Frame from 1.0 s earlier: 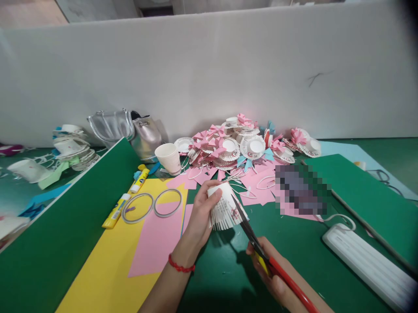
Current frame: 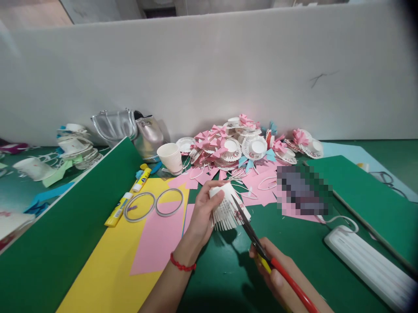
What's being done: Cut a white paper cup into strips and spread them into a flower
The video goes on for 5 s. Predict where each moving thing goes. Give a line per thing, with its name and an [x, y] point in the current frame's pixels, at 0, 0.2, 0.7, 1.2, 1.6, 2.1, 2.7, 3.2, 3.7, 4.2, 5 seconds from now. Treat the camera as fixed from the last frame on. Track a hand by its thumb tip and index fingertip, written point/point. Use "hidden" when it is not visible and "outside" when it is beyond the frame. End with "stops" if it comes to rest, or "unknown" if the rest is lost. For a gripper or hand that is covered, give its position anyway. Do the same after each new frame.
white paper cup with fringed sides: [228, 207] [228, 207] [228, 208] [229, 208] [229, 209] [229, 209] [217, 201] [225, 206] [226, 206] stops
left hand: [224, 191]/[222, 187] [225, 191]/[222, 187] [225, 192]/[223, 187] [226, 192]/[224, 187] [227, 192]/[225, 188] [227, 192]/[225, 188] [217, 184]/[210, 179] [227, 189]/[222, 185] [225, 188]/[224, 186] stops
right hand: [274, 267]/[252, 262] [271, 267]/[253, 263] [263, 266]/[251, 269] [260, 267]/[251, 274] [257, 266]/[252, 274] [255, 265]/[253, 276] [275, 284]/[245, 258] [261, 276]/[245, 257] [256, 275]/[247, 254] [262, 282]/[251, 265] [263, 274]/[250, 271]

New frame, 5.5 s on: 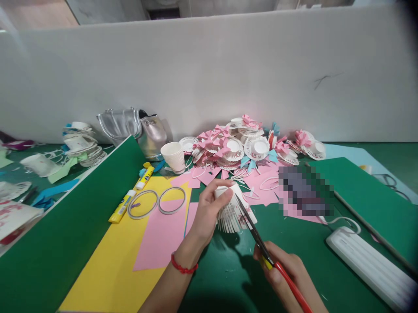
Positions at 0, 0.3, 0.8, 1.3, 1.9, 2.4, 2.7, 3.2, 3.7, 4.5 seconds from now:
white paper cup with fringed sides: [233, 209] [233, 209] [234, 209] [205, 192] [212, 198] [216, 200] [218, 201] stops
scissors with red and yellow handles: [266, 253] [267, 254] [267, 254] [264, 263] [277, 273] stops
black smartphone: [304, 191] [304, 191] [304, 191] [304, 191] [304, 191] [307, 187] [308, 185] [314, 192] stops
left hand: [233, 190]/[232, 187] [233, 190]/[232, 188] [233, 190]/[232, 188] [204, 175]/[200, 173] [210, 177]/[206, 174] [217, 179]/[213, 176] [220, 181]/[215, 178] stops
right hand: [266, 270]/[252, 271] [263, 268]/[253, 269] [262, 266]/[254, 269] [259, 282]/[257, 264] [295, 186]/[307, 180] unknown

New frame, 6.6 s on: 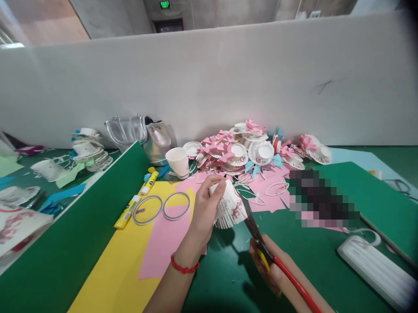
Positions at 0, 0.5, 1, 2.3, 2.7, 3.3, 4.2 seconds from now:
white paper cup with fringed sides: [228, 204] [231, 205] [232, 206] [232, 206] [232, 206] [233, 208] [235, 210]
left hand: [225, 180]/[226, 182] [230, 183]/[230, 183] [230, 183]/[230, 183] [229, 183]/[230, 184] [229, 183]/[230, 184] [229, 185]/[230, 186] [235, 188]/[235, 189]
right hand: [273, 261]/[249, 259] [278, 262]/[255, 261] [278, 261]/[256, 262] [276, 261]/[255, 266] [277, 265]/[256, 267] [268, 266]/[258, 274] [266, 265]/[256, 273]

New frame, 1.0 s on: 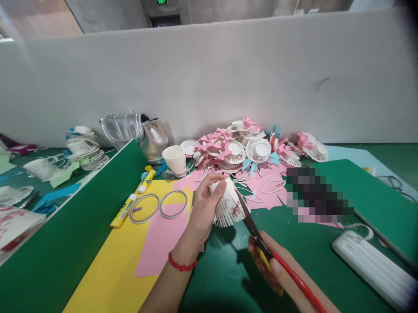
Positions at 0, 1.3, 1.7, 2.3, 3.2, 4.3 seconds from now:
left hand: [226, 180]/[226, 180] [224, 181]/[226, 181] [225, 180]/[226, 181] [225, 182]/[226, 183] [230, 185]/[231, 186] [234, 187]/[229, 181]
right hand: [272, 257]/[252, 258] [270, 257]/[251, 262] [271, 260]/[251, 263] [263, 261]/[253, 269] [261, 261]/[252, 269] [265, 275]/[245, 257]

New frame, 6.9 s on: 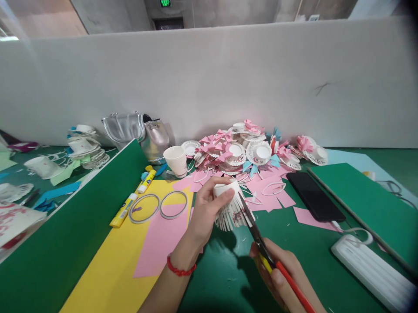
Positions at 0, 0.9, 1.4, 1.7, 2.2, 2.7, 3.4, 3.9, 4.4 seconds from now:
white paper cup with fringed sides: [232, 206] [232, 207] [233, 207] [233, 207] [231, 207] [220, 199] [227, 203] stops
left hand: [235, 190]/[231, 185] [236, 190]/[232, 186] [235, 190]/[232, 186] [236, 191]/[233, 186] [235, 189]/[228, 185] [223, 182]/[217, 178] [234, 190]/[226, 183] [228, 184]/[227, 184] [228, 185]/[227, 184]
right hand: [271, 271]/[250, 265] [266, 267]/[252, 269] [264, 267]/[253, 269] [264, 267]/[253, 271] [272, 289]/[246, 248] [279, 304]/[244, 245] [276, 302]/[246, 250] [272, 289]/[247, 259] [275, 295]/[246, 261]

